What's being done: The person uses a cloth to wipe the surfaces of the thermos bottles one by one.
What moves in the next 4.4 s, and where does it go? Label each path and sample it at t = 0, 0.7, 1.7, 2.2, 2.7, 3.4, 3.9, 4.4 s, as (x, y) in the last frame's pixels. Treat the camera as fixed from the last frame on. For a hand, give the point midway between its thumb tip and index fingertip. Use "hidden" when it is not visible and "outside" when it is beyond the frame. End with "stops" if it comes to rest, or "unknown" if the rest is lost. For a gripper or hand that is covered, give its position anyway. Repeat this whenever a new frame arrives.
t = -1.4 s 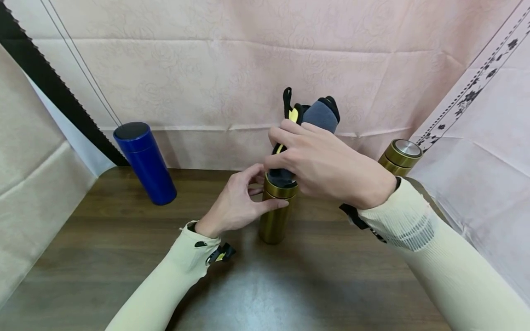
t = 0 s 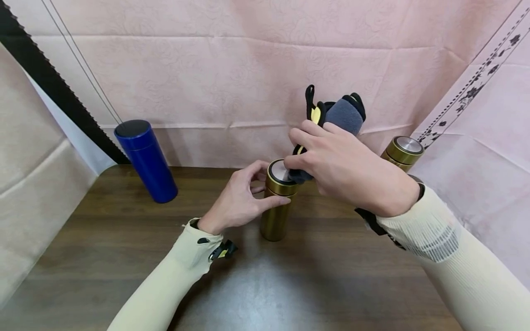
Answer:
dark grey cloth with yellow lining: (326, 134) (302, 133) (321, 128) (326, 135) (307, 135) (310, 127) (327, 131) (325, 136)
right hand: (304, 167) (278, 162) (298, 157) (303, 164) (281, 171) (286, 155) (303, 159) (301, 172)

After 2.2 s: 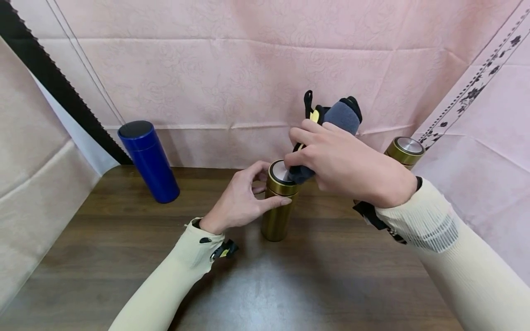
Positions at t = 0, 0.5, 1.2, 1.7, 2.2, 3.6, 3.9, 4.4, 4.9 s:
dark grey cloth with yellow lining: (326, 136) (307, 136) (311, 128) (328, 132) (325, 137) (319, 129) (328, 133) (325, 138) (327, 146)
right hand: (303, 165) (282, 171) (287, 155) (304, 159) (301, 172) (292, 157) (304, 159) (303, 169) (302, 168)

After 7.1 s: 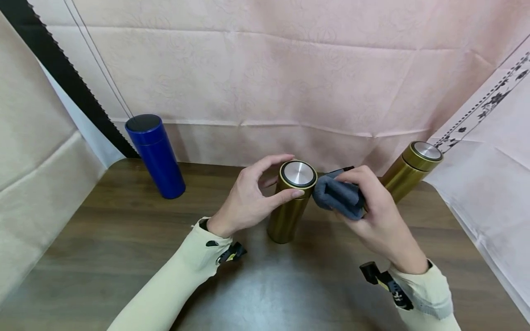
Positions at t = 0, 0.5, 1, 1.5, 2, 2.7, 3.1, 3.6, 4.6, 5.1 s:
dark grey cloth with yellow lining: (339, 196) (333, 193) (328, 198) (321, 206) (315, 216) (309, 228) (305, 234) (307, 237) (315, 221) (309, 219)
right hand: (333, 193) (322, 199) (319, 208) (310, 220) (304, 227) (299, 235) (297, 240) (296, 244) (304, 218) (285, 222)

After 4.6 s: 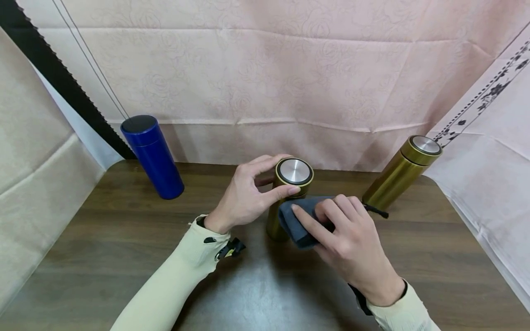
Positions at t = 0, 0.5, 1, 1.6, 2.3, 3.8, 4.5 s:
dark grey cloth with yellow lining: (311, 219) (306, 217) (301, 228) (298, 237) (296, 243) (299, 226) (298, 222)
right hand: (300, 215) (282, 221) (280, 236) (276, 244) (275, 251) (270, 220) (265, 212)

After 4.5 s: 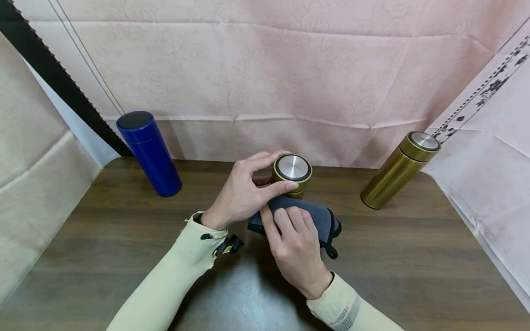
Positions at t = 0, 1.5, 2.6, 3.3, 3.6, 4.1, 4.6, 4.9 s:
dark grey cloth with yellow lining: (296, 219) (293, 233) (294, 248) (288, 240) (324, 253) (328, 204) (319, 206) (319, 210)
right hand: (264, 209) (258, 223) (262, 239) (276, 234) (301, 221) (332, 171) (316, 175) (311, 183)

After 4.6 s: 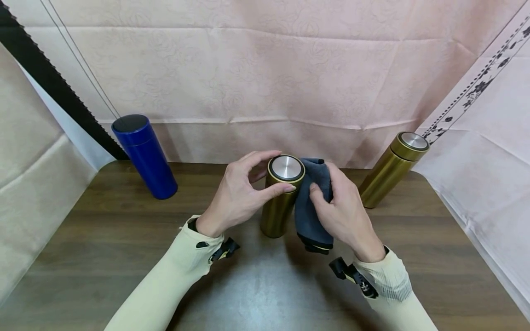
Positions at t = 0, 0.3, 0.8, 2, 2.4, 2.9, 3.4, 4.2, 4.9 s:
dark grey cloth with yellow lining: (313, 205) (313, 210) (312, 220) (308, 243) (310, 240) (317, 202) (314, 191) (311, 213) (306, 227)
right hand: (309, 175) (304, 183) (298, 188) (288, 213) (288, 207) (304, 175) (306, 159) (290, 181) (284, 199)

